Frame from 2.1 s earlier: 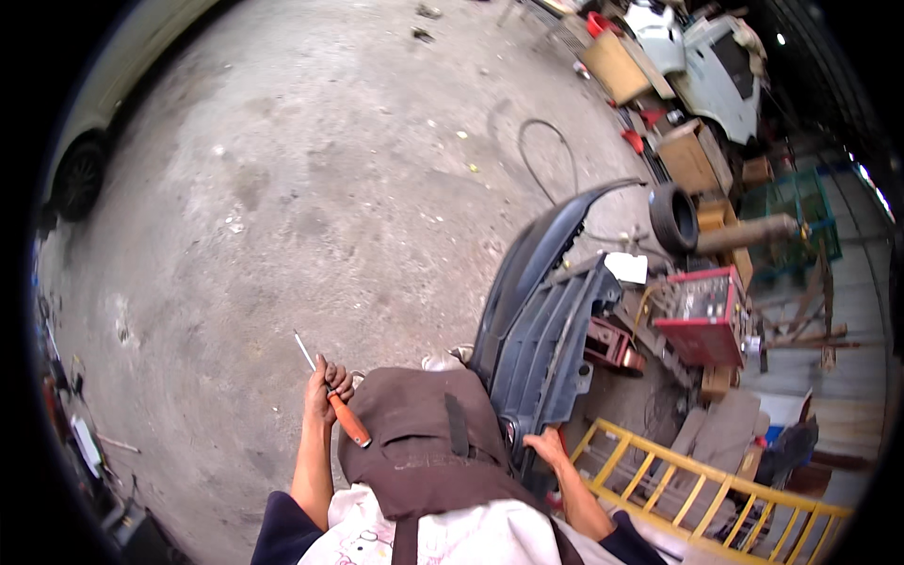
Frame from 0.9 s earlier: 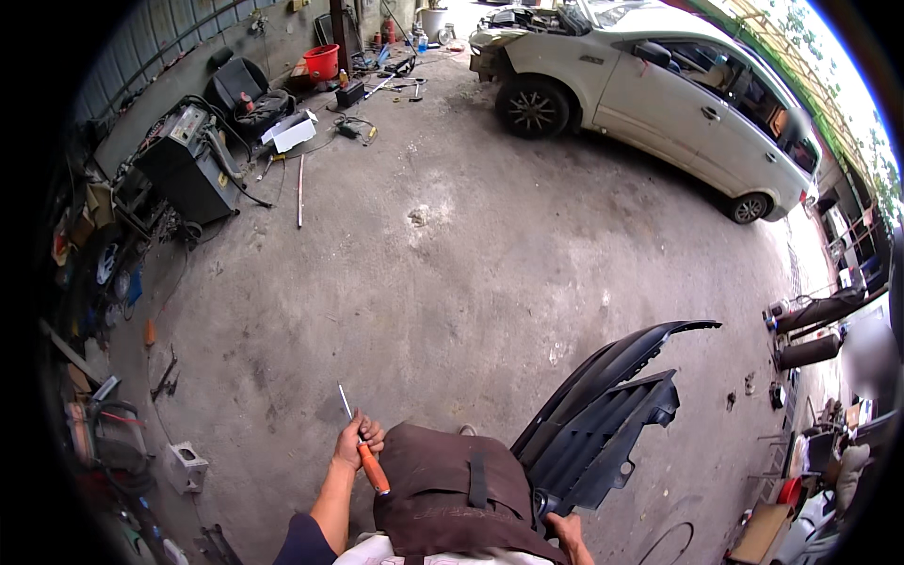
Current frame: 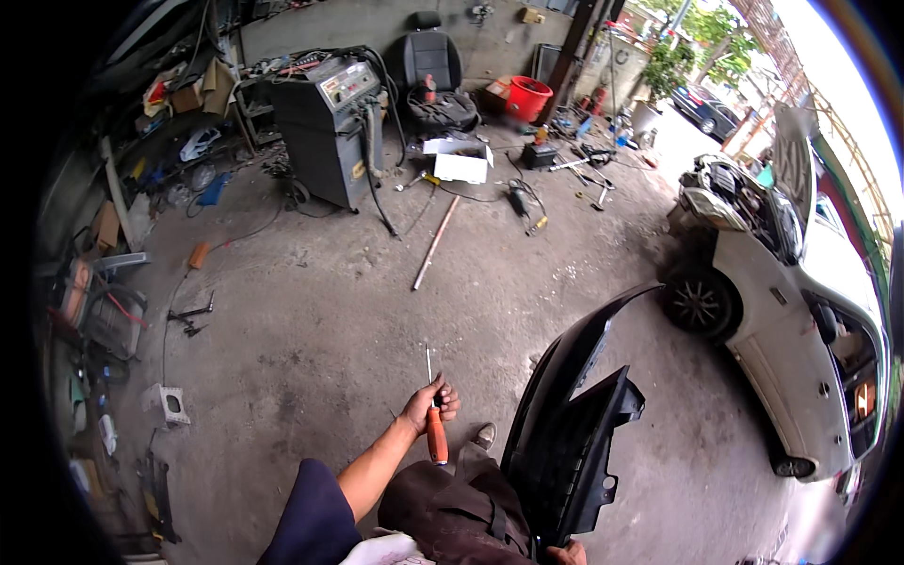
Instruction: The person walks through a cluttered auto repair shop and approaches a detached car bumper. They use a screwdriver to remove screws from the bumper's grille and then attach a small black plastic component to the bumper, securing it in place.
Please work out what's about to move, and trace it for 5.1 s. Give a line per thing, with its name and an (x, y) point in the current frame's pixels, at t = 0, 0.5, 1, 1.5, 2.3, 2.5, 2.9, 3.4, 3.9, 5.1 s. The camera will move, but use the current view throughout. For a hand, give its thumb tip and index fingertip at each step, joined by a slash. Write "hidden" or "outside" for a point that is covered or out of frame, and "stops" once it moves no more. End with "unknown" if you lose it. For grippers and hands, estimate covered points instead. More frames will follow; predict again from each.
black car bumper with grille: (554, 463) (559, 345) (507, 225) (486, 178) (454, 167) (461, 177) (467, 181) (475, 192) (470, 190) (524, 188)
orange-handled screwdriver: (435, 415) (383, 326) (372, 152) (322, 115) (310, 91) (308, 92) (304, 89) hidden hidden hidden
left hand: (438, 372)/(437, 396) (379, 292)/(382, 306) (368, 130)/(371, 139) (330, 99)/(329, 103) (326, 80)/(326, 78) (327, 81)/(325, 78) (329, 74)/(321, 74) (322, 62)/(318, 66) (326, 56)/(329, 54) (512, 140)/(513, 144)
right hand: (548, 547)/(556, 543) (576, 419)/(580, 419) (533, 275)/(543, 279) (500, 212)/(511, 219) (453, 186)/(467, 195) (458, 198)/(472, 209) (461, 199)/(471, 212) (462, 215)/(473, 227) (456, 216)/(466, 229) (508, 196)/(516, 213)

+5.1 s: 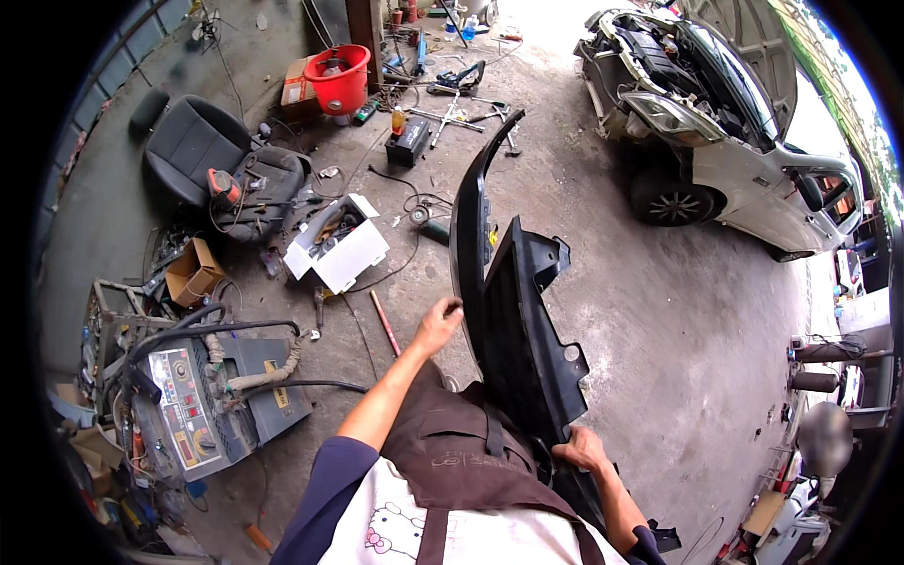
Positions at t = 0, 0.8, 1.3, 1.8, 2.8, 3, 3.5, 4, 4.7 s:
black car bumper with grille: (534, 374) (589, 210) (604, 132) (595, 102) (573, 137) (579, 147) (573, 181) (610, 168) (606, 170)
left hand: (459, 311)/(458, 302) (550, 110)/(568, 130) (578, 63)/(588, 79) (576, 48)/(579, 64) (556, 93)/(563, 92) (557, 99)/(565, 95) (563, 93)/(565, 92) (559, 86)/(561, 86) (539, 90)/(539, 88)
right hand: (555, 449)/(568, 443) (609, 287)/(616, 290) (629, 191)/(634, 199) (620, 155)/(621, 161) (573, 175)/(573, 178) (575, 175)/(577, 179) (646, 197)/(647, 204) (672, 263)/(660, 272) (665, 255)/(653, 266)

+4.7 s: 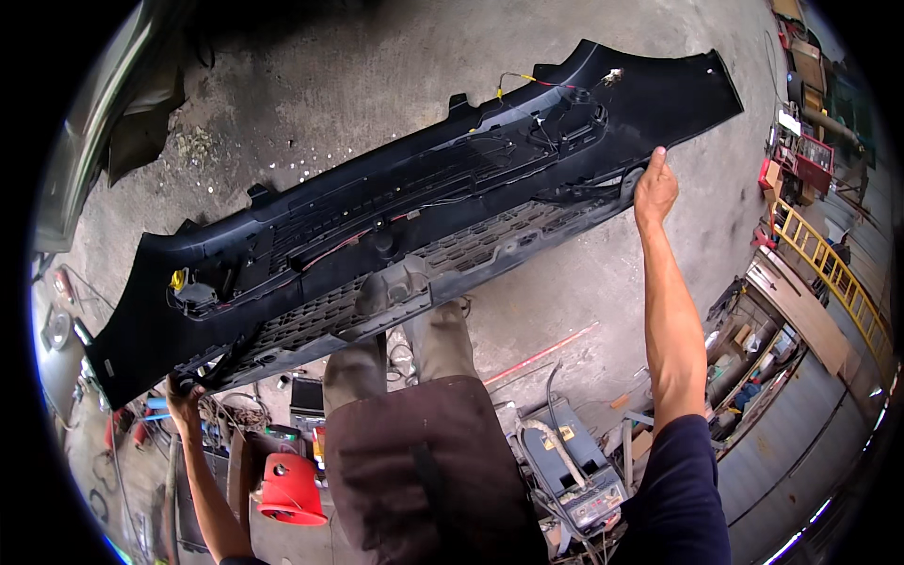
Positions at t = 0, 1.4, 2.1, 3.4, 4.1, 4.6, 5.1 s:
black car bumper with grille: (395, 240) (513, 187) (556, 158) (567, 140) (563, 139) (579, 135) (575, 136)
left hand: (200, 386)/(183, 371) (541, 234)/(516, 179) (619, 163)/(590, 160) (611, 134)/(583, 131) (622, 129)/(596, 93) (625, 126)/(599, 96) (623, 129)/(598, 113)
right hand: (659, 150)/(647, 175) (628, 167)/(634, 144) (635, 122)/(637, 108) (656, 89)/(627, 104) (658, 90)/(628, 100) (640, 115)/(645, 97) (636, 103)/(633, 91)

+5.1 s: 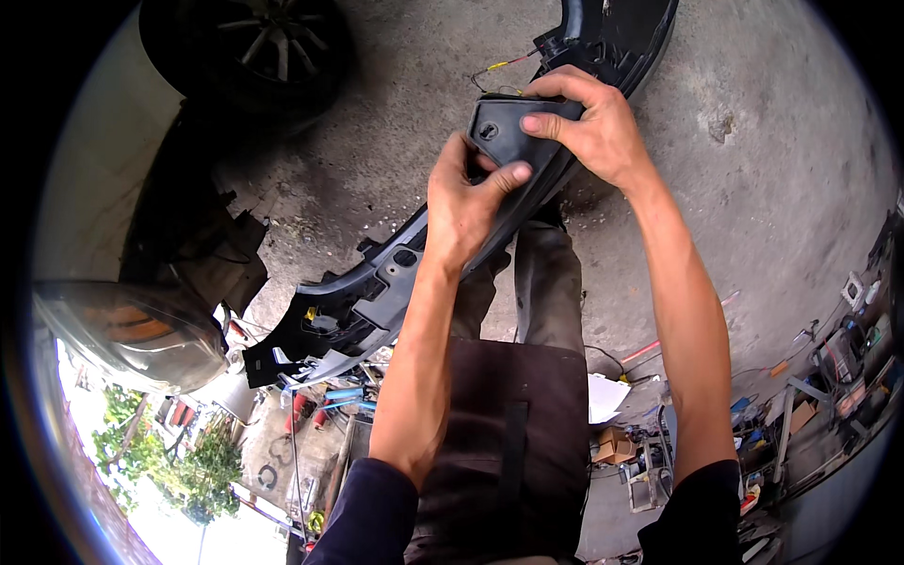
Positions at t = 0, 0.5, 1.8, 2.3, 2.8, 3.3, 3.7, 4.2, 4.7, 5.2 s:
black car bumper with grille: (424, 254) (506, 226) (506, 203) (506, 204) (488, 205) (496, 206) (494, 205) (492, 220) (479, 246) (401, 238)
left hand: (530, 168)/(490, 165) (515, 162)/(475, 162) (458, 148)/(436, 114) (469, 162)/(462, 151) (482, 159)/(472, 149) (492, 165)/(469, 145) (499, 173)/(470, 149) (505, 176)/(480, 154) (519, 178)/(491, 149) (501, 170)/(452, 138)
right hand: (526, 124)/(530, 95) (583, 74)/(577, 43) (467, 242)/(477, 177) (470, 244)/(482, 182) (466, 234)/(484, 174) (465, 237)/(481, 176) (461, 242)/(470, 184) (518, 212)/(517, 186) (532, 135)/(556, 82) (472, 76)/(464, 60)

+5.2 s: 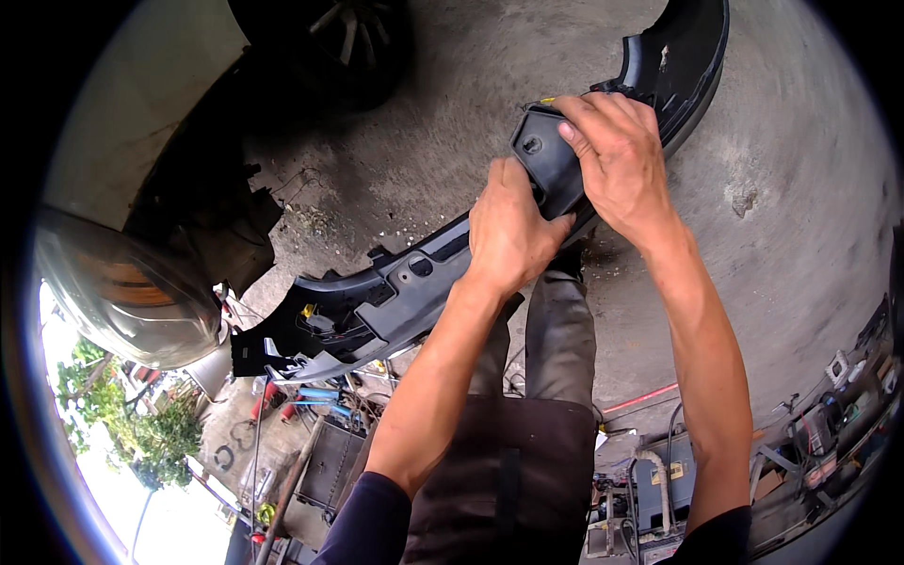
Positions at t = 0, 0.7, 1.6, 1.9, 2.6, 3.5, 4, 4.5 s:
black car bumper with grille: (455, 268) (473, 251) (493, 255) (500, 253) (479, 268) (450, 265) (526, 257) (461, 275)
left hand: (564, 220)/(522, 175) (542, 147)/(529, 117) (535, 149)/(524, 145) (540, 149)/(529, 139) (565, 201)/(536, 163) (553, 190)/(525, 185) (540, 183)/(510, 178) (509, 141)/(487, 126)
right hand: (570, 124)/(566, 105) (563, 104)/(560, 97) (542, 104)/(564, 119) (547, 104)/(567, 117) (557, 101)/(565, 104) (607, 104)/(631, 85) (604, 292)/(611, 287) (555, 428)/(549, 426)

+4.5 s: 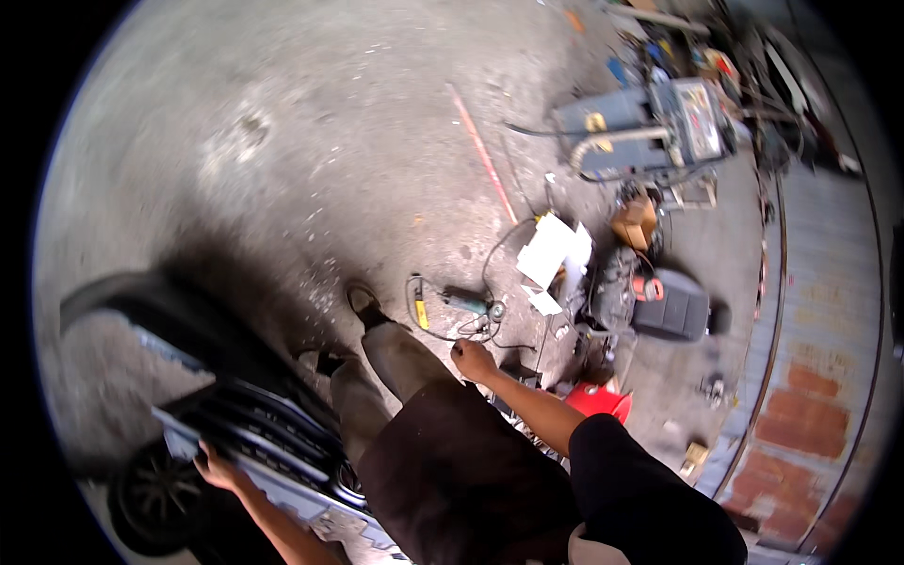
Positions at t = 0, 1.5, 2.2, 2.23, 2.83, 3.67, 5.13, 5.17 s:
black car bumper with grille: (290, 452) (290, 462) (292, 449) (296, 450) (318, 438) (311, 394) (319, 401) (321, 399)
left hand: (200, 440)/(200, 443) (202, 440)/(205, 444) (200, 410)/(206, 418) (201, 410)/(208, 418) (226, 405)/(225, 408) (276, 400)/(249, 410) (387, 487)/(366, 499) (397, 484)/(375, 495)
right hand: (451, 350)/(456, 350) (293, 442)/(300, 435) (300, 432)/(315, 426) (302, 432)/(317, 425) (316, 425)/(328, 417) (407, 310)/(416, 305) (341, 362)/(337, 369) (342, 364)/(340, 371)

